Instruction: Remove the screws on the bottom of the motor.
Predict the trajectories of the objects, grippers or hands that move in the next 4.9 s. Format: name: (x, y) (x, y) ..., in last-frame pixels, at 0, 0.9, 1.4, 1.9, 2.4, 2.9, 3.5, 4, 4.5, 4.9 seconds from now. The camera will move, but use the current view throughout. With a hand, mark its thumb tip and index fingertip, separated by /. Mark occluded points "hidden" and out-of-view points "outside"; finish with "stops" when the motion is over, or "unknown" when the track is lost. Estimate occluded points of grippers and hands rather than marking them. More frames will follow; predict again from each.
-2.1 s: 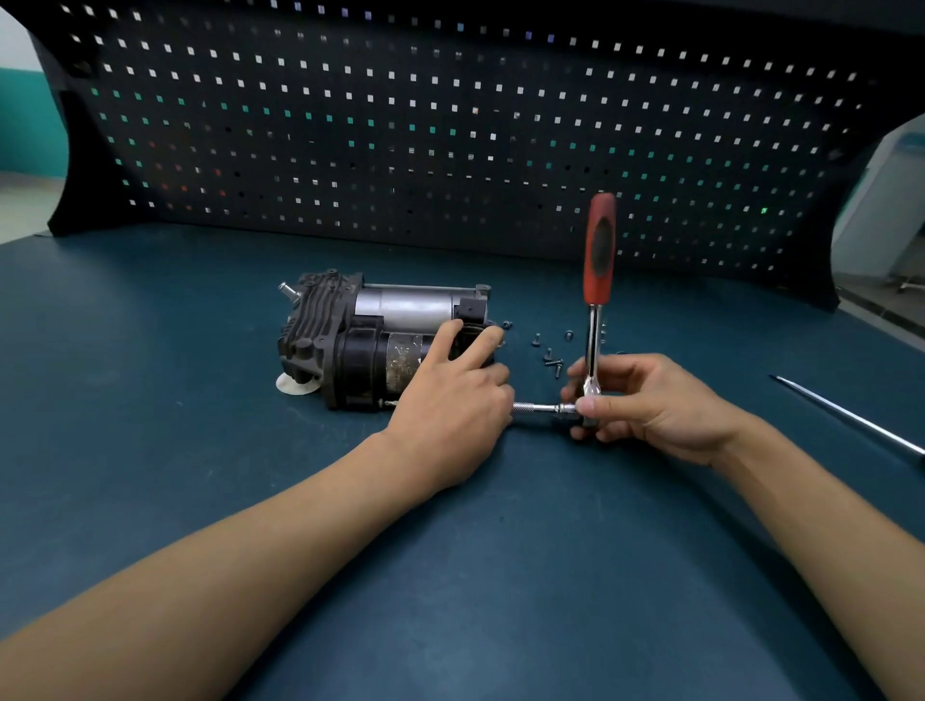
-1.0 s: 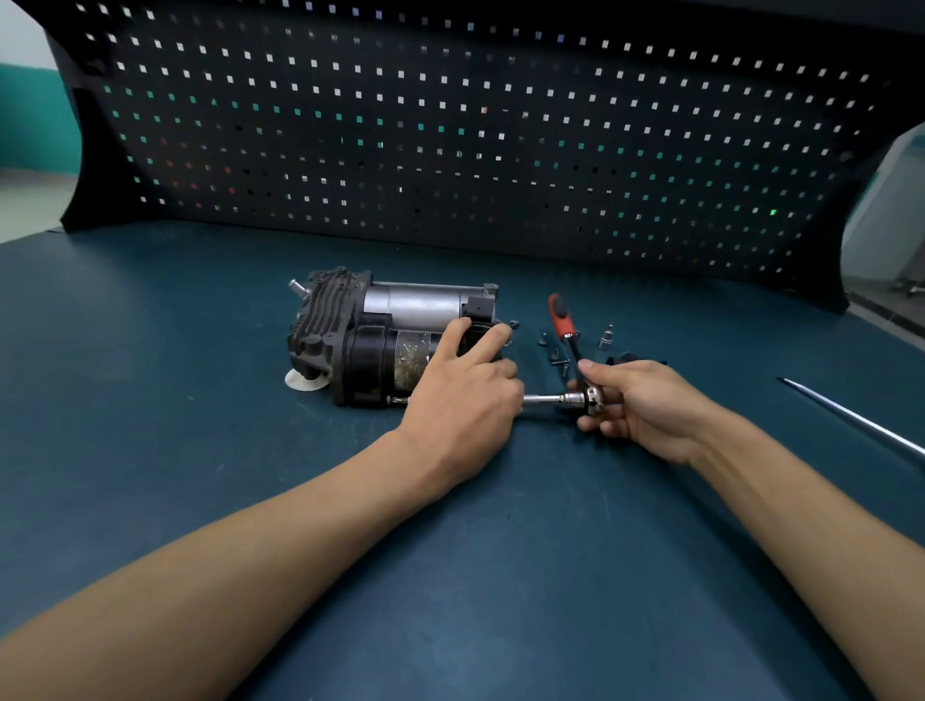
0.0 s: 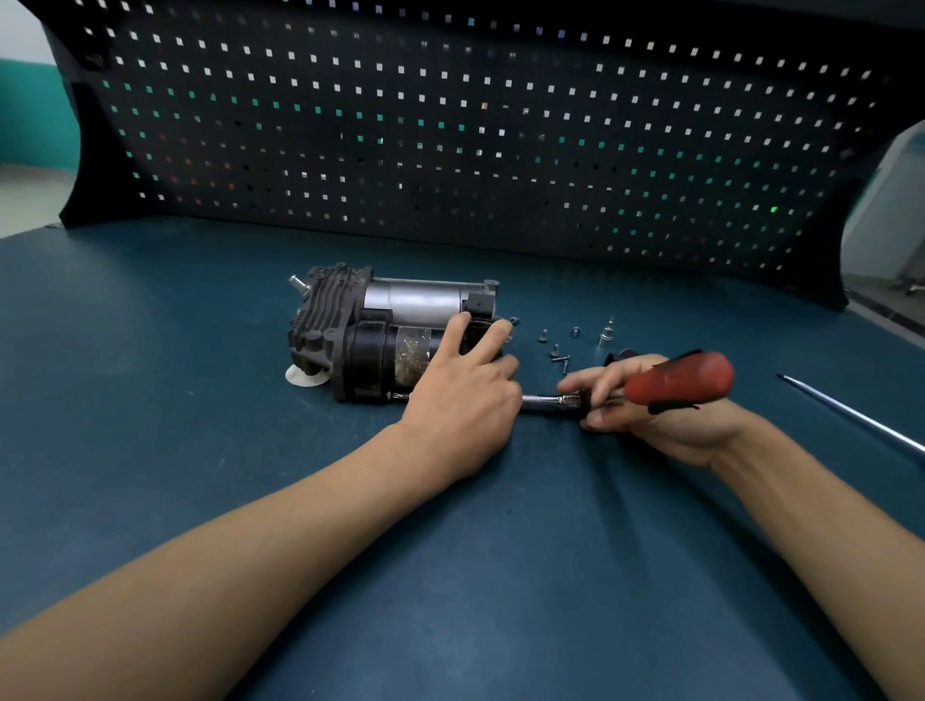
red-handled ratchet wrench with extension bar: (624, 392) (590, 326) (586, 328) (624, 406) (625, 367) (599, 325) (604, 331) (622, 408) (607, 333) (573, 338)
right hand: (588, 428)/(597, 412) (570, 358)/(574, 356) (570, 371)/(566, 361) (568, 427)/(570, 421) (563, 392)/(554, 378) (551, 362)/(560, 362) (568, 377)/(570, 366) (565, 431)/(569, 415) (546, 381)/(556, 364) (538, 371)/(552, 369)

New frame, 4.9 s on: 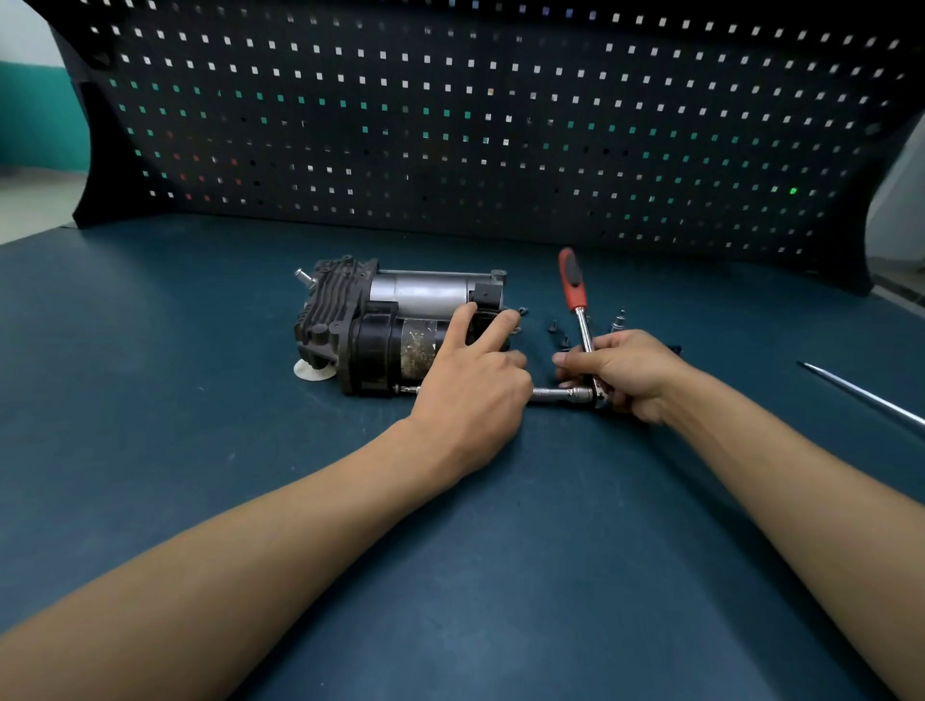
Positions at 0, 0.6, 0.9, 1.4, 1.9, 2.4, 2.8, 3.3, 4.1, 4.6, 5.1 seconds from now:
red-handled ratchet wrench with extension bar: (584, 328) (637, 367) (638, 367) (639, 363) (640, 360) (631, 349) (617, 322) (597, 320) (600, 324) (623, 329) (632, 372)
left hand: (515, 383)/(503, 398) (515, 385)/(521, 386) (407, 381)/(426, 277) (401, 394)/(395, 285) (405, 390)/(390, 290) (474, 404)/(451, 308) (532, 397)/(534, 381) (554, 384)/(550, 391) (545, 375)/(554, 380) (536, 383)/(539, 392) (542, 380)/(543, 388)
right hand: (548, 362)/(562, 359) (559, 382)/(576, 412) (556, 375)/(601, 415) (562, 369)/(582, 408) (567, 356)/(559, 395) (565, 355)/(576, 386) (577, 345)/(573, 356) (585, 351)/(575, 356) (582, 353)/(576, 356) (588, 364)/(588, 344) (599, 413)/(589, 390)

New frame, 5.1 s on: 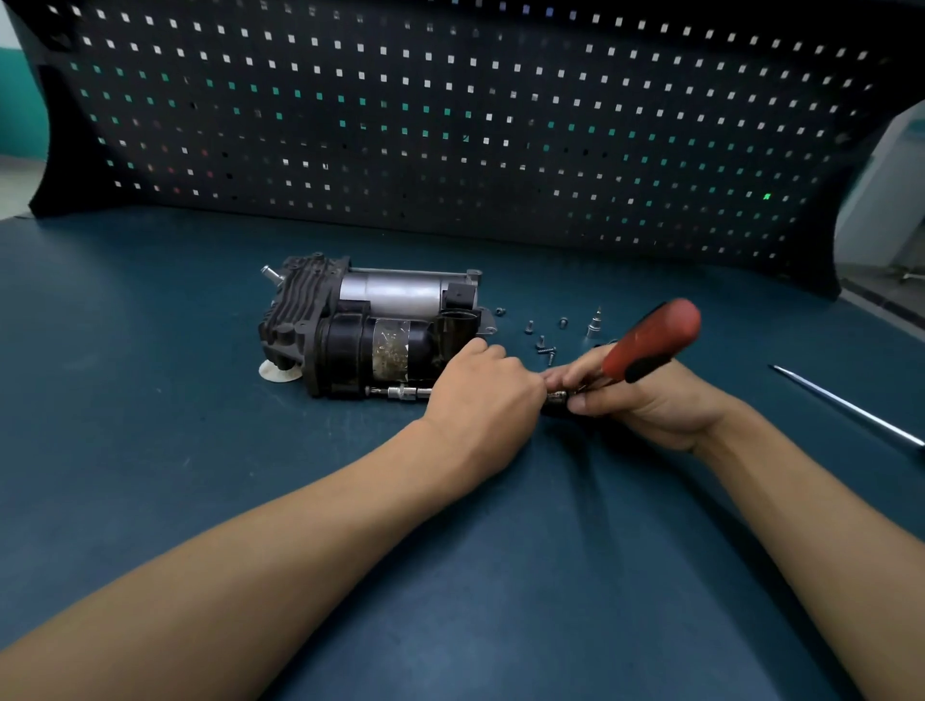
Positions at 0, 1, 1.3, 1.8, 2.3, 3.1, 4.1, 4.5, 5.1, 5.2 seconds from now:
red-handled ratchet wrench with extension bar: (604, 374) (565, 322) (604, 368) (588, 316) (581, 318) (561, 325) (575, 317) (604, 339) (602, 341) (608, 398)
left hand: (515, 382)/(516, 390) (511, 386)/(518, 406) (513, 384)/(516, 396) (514, 383)/(520, 401) (510, 384)/(519, 402) (513, 383)/(516, 403) (511, 386)/(518, 409) (512, 387)/(516, 407) stops
right hand: (570, 416)/(560, 393) (561, 367)/(549, 327) (563, 404)/(562, 388) (551, 345)/(552, 335) (559, 378)/(552, 346) (554, 367)/(546, 358) (561, 367)/(553, 350) (559, 381)/(552, 368) (570, 395)/(568, 375) (574, 428)/(570, 409)

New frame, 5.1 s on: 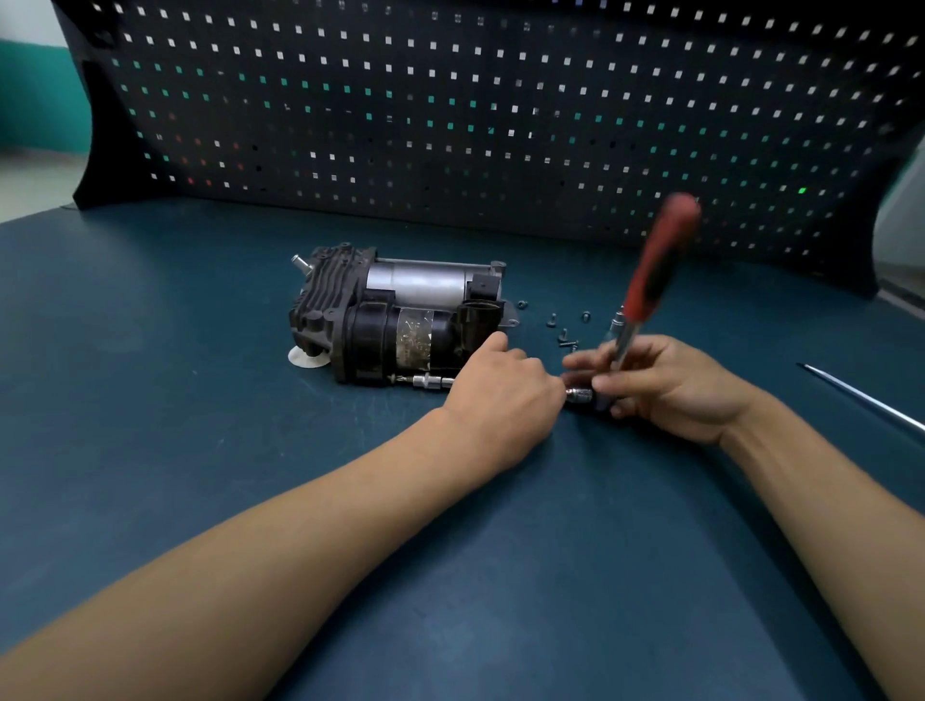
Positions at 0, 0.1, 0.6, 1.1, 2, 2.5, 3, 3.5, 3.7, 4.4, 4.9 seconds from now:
red-handled ratchet wrench with extension bar: (627, 334) (632, 391) (610, 310) (631, 403) (639, 356) (635, 358) (633, 352) (637, 333) (628, 326) (629, 308) (625, 306)
left hand: (532, 383)/(537, 400) (533, 381)/(536, 393) (531, 374)/(539, 389) (528, 377)/(540, 394) (511, 347)/(515, 328) (386, 383)/(365, 281) (397, 380)/(366, 284) (433, 392)/(378, 283) (480, 376)/(472, 295) (541, 374)/(548, 379) (541, 376)/(551, 382)
right hand: (594, 387)/(592, 367) (596, 420)/(594, 401) (583, 341)/(569, 347) (584, 432)/(598, 409) (589, 396)/(614, 385) (587, 391)/(613, 381) (586, 384)/(612, 376) (589, 361)/(589, 349) (583, 349)/(572, 347) (597, 311)/(582, 320) (591, 300)/(574, 307)

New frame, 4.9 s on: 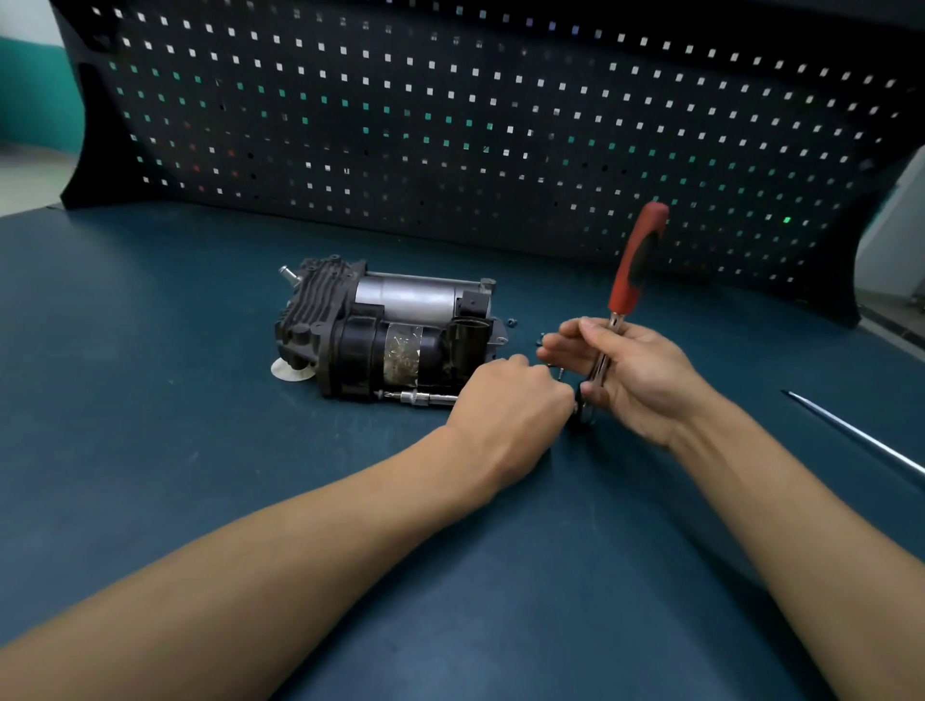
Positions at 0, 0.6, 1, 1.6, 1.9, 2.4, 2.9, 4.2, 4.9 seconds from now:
red-handled ratchet wrench with extension bar: (613, 330) (592, 330) (620, 407) (581, 334) (602, 333) (614, 363) (583, 332) (602, 324) (600, 323)
left hand: (527, 397)/(537, 403) (518, 393)/(529, 410) (517, 389)/(527, 396) (528, 387)/(528, 398) (514, 389)/(525, 402) (523, 387)/(528, 395) (517, 388)/(530, 400) (536, 385)/(550, 373) (539, 389)/(556, 400)
right hand: (579, 322)/(562, 329) (566, 346)/(568, 350) (571, 436)/(574, 429) (572, 339)/(566, 343) (575, 354)/(586, 336) (578, 384)/(579, 372) (573, 349)/(567, 332) (589, 326)/(584, 317) (589, 317)/(587, 313)

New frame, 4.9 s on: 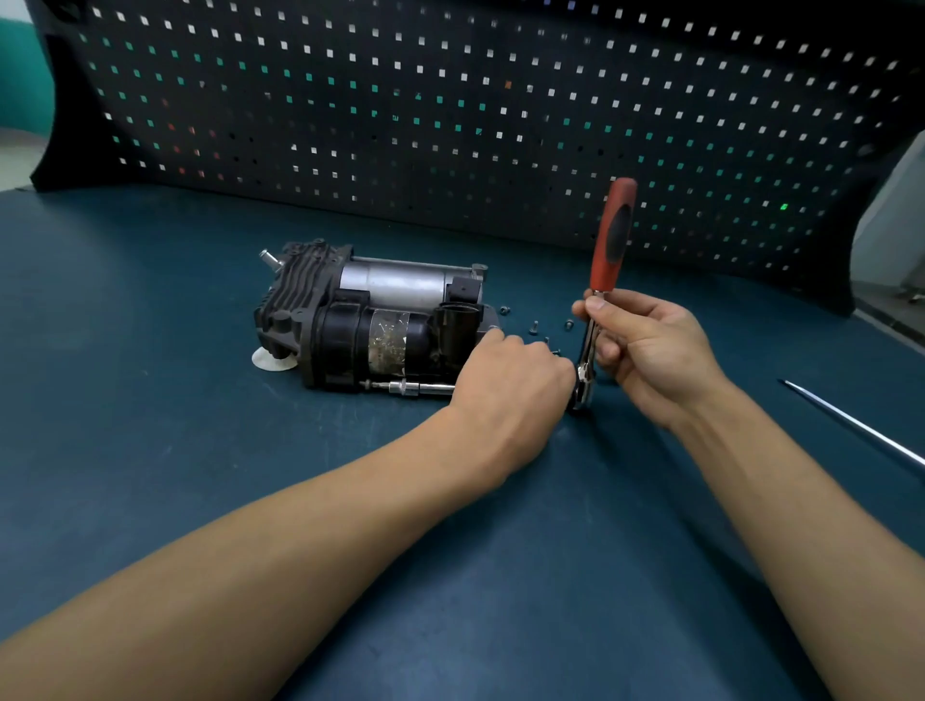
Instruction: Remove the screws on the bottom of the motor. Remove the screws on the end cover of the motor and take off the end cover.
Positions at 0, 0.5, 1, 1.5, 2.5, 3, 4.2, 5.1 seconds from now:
red-handled ratchet wrench with extension bar: (596, 309) (587, 311) (597, 306) (617, 313) (634, 325) (642, 328) (707, 323) (758, 346)
long silver screw: hidden hidden hidden hidden hidden (373, 386) (455, 400) (570, 336)
left hand: (532, 378)/(550, 390) (526, 375)/(541, 383) (524, 377)/(548, 380) (520, 380)/(544, 368) (500, 425)/(455, 441) (508, 432)/(460, 448) (440, 400)/(426, 400) (551, 327)/(544, 314)
right hand: (584, 304)/(582, 299) (572, 323)/(573, 310) (580, 318)/(586, 300) (596, 323)/(600, 305) (614, 323)/(615, 318) (624, 318)/(625, 316) (687, 298)/(686, 306) (731, 322)/(738, 324)

